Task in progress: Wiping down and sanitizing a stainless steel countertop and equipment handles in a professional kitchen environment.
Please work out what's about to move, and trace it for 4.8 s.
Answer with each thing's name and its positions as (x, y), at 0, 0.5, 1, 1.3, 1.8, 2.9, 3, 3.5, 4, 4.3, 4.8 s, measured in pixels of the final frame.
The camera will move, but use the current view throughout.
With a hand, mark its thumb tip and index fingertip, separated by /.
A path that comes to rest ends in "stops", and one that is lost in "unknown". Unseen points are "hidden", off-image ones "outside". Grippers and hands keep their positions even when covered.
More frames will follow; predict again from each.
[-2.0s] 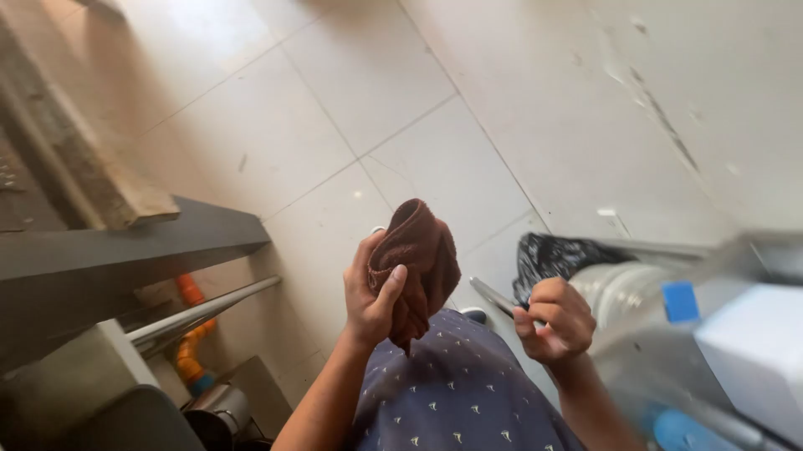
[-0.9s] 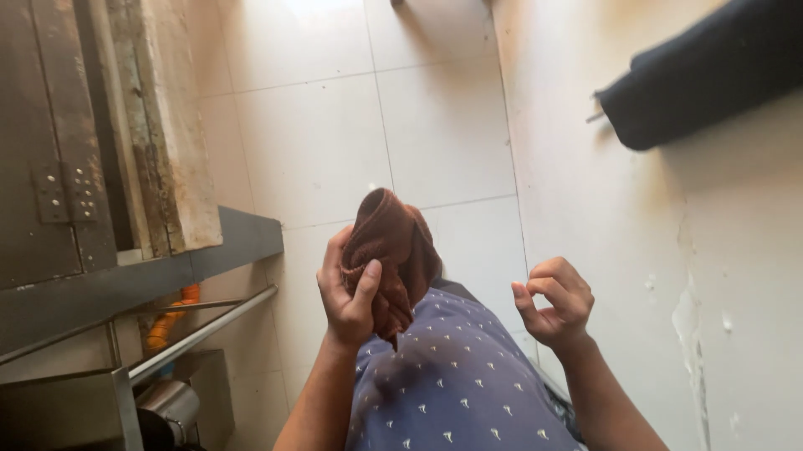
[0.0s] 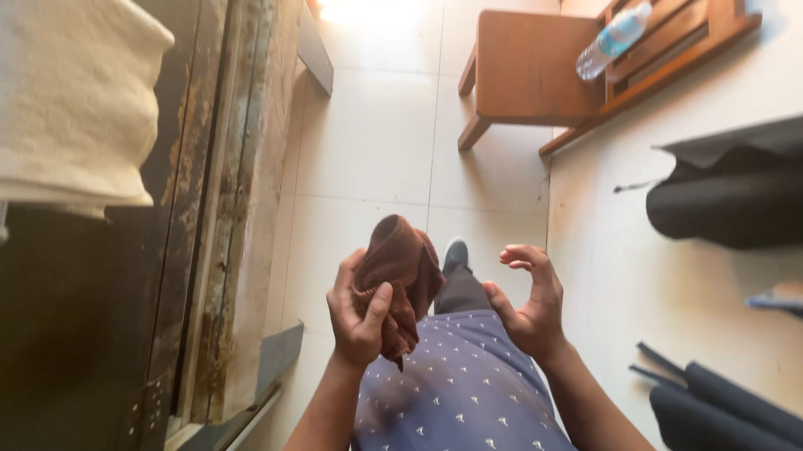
brown cloth: (399, 282) (418, 168) (325, 153) (276, 164) (268, 176) (259, 203) (261, 203) (242, 172) (253, 218) (237, 236) (229, 194)
off-white cloth: (78, 106) (78, 106) (78, 106) (78, 106) (78, 106) (234, 57) (253, 73) (193, 102) (279, 141) (147, 186) (166, 130)
left hand: (384, 284)/(375, 251) (405, 164)/(385, 142) (308, 151)/(286, 144) (260, 165)/(238, 164) (261, 188)/(237, 205) (260, 228)/(238, 250) (255, 233)/(240, 254) (235, 211)/(239, 221) (303, 279)/(278, 292) (290, 300)/(240, 369) (229, 195)/(211, 217)
right hand: (486, 282)/(509, 249) (512, 158)/(520, 118) (390, 98)/(380, 65) (296, 79)/(279, 54) (169, 23)/(152, 4) (298, 58)/(312, 52) (297, 59)/(301, 60) (320, 103)/(237, 133) (191, 137)/(209, 157) (167, 151)/(179, 178) (199, 157)/(206, 162)

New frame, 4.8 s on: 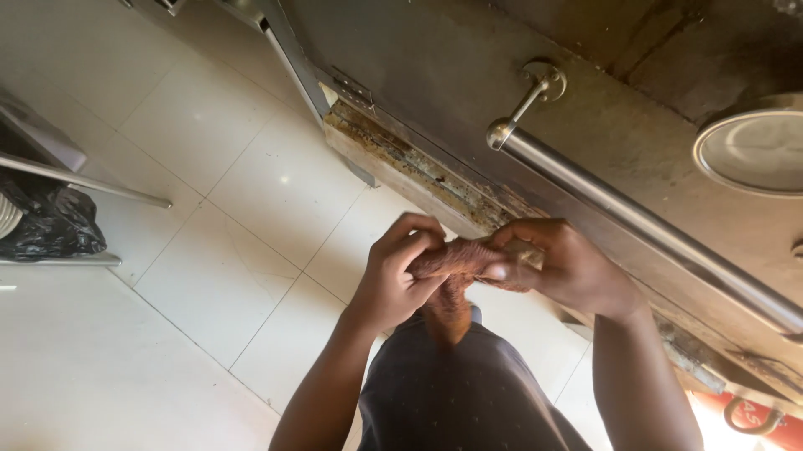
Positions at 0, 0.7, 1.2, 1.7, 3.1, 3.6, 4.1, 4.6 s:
brown cloth: (452, 273) (447, 243) (428, 259) (464, 289) (453, 256) (458, 260) (402, 285) (404, 281)
off-white cloth: (527, 259) (513, 215) (482, 233) hidden hidden hidden (481, 252) hidden
left hand: (452, 271)/(439, 251) (412, 223)/(400, 201) (368, 253)/(358, 208) (380, 265)/(383, 253) (401, 289)/(378, 215) (412, 318)/(420, 280) (371, 308)/(388, 255) (338, 285)/(351, 275)
right hand: (489, 274)/(490, 266) (520, 256)/(507, 250) (488, 271)/(470, 243) (526, 290)/(508, 276) (530, 252)/(517, 257) (527, 214)/(516, 200) (495, 259)/(452, 266) (476, 278)/(486, 284)

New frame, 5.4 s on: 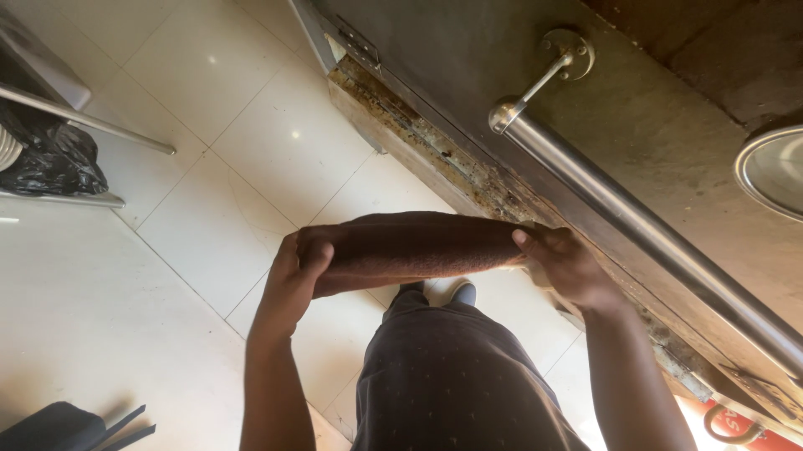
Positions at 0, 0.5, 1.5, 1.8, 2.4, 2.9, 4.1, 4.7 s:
brown cloth: (414, 248) (415, 259) (434, 255) (432, 256) (411, 277) (484, 332) (541, 305) (633, 231)
off-white cloth: hidden (524, 276) (519, 267) (517, 263) (508, 256) (494, 245) (632, 295) (682, 334)
left hand: (321, 243)/(313, 236) (315, 251)/(330, 240) (327, 266)/(335, 269) (329, 285)/(325, 273) (255, 345)/(238, 330) (466, 333)/(479, 313) (487, 263)/(466, 236) (629, 260)/(625, 168)
right hand: (520, 234)/(510, 250) (513, 243)/(507, 246) (528, 236)/(515, 234) (532, 241)/(525, 232) (564, 240)/(556, 233) (496, 302)/(511, 273) (620, 336)/(646, 331) (748, 248)/(790, 240)

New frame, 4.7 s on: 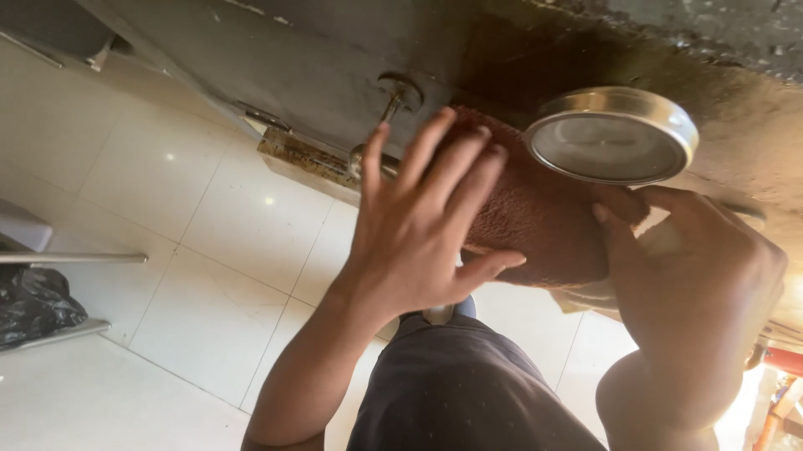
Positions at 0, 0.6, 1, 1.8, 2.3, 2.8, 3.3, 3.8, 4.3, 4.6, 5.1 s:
brown cloth: (533, 213) (509, 265) (519, 246) (505, 277) (526, 255) (503, 227) (503, 227) (503, 227) hidden hidden hidden
off-white cloth: (587, 298) (582, 303) (579, 306) (588, 312) (593, 315) (574, 348) (409, 360) (241, 356) (157, 351) (108, 332) (37, 326)
left hand: (517, 247)/(481, 169) (545, 195)/(496, 218) (518, 241)/(504, 179) (545, 219)/(504, 200) (513, 217)/(481, 193) (460, 353)/(458, 322) (412, 366)/(401, 349) (222, 402)/(217, 395) (135, 431)/(129, 426) (62, 432)/(48, 431) outside
right hand: (610, 204)/(638, 188) (558, 273)/(584, 249) (607, 255)/(613, 241) (552, 276)/(599, 248) (622, 320)/(624, 270) (611, 368)/(622, 341) (443, 410)/(408, 382) (265, 332)/(254, 319) (183, 295)/(175, 287) (170, 269)/(156, 261) (95, 243)/(84, 241)

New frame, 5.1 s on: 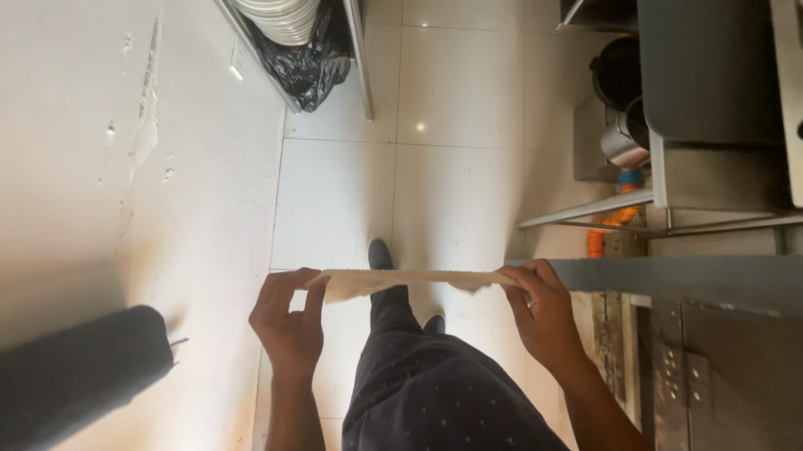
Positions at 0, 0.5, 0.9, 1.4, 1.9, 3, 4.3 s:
off-white cloth: (408, 281) (384, 120) (408, 43) outside outside outside outside
left hand: (322, 279)/(315, 271) (316, 120)/(315, 114) (339, 24)/(343, 33) outside outside outside outside
right hand: (506, 287)/(499, 269) (468, 137)/(457, 121) (476, 66)/(466, 44) outside outside outside outside

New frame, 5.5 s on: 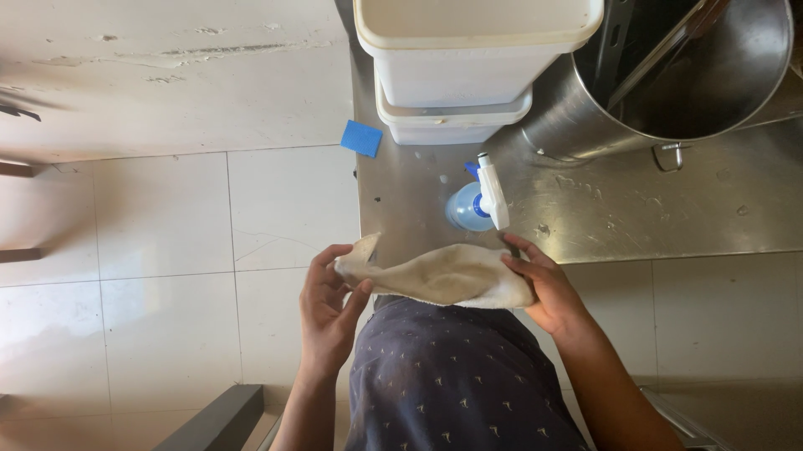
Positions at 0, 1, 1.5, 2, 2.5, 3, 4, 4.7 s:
off-white cloth: (439, 276) (440, 258) (434, 258) (454, 279) (430, 312) (322, 414) outside outside
blue spray bottle with white trigger head: (478, 204) (475, 203) (469, 212) (493, 241) (475, 273) (343, 337) outside outside
left hand: (369, 280)/(351, 244) (409, 281)/(400, 267) (406, 271)/(398, 254) (460, 294)/(450, 276) (445, 341)/(427, 323) (313, 445)/(291, 442) outside outside
right hand: (513, 255)/(503, 243) (468, 212)/(505, 168) (465, 222)/(477, 200) (496, 252)/(504, 230) (482, 297)/(480, 268) (351, 366)/(331, 335) outside outside

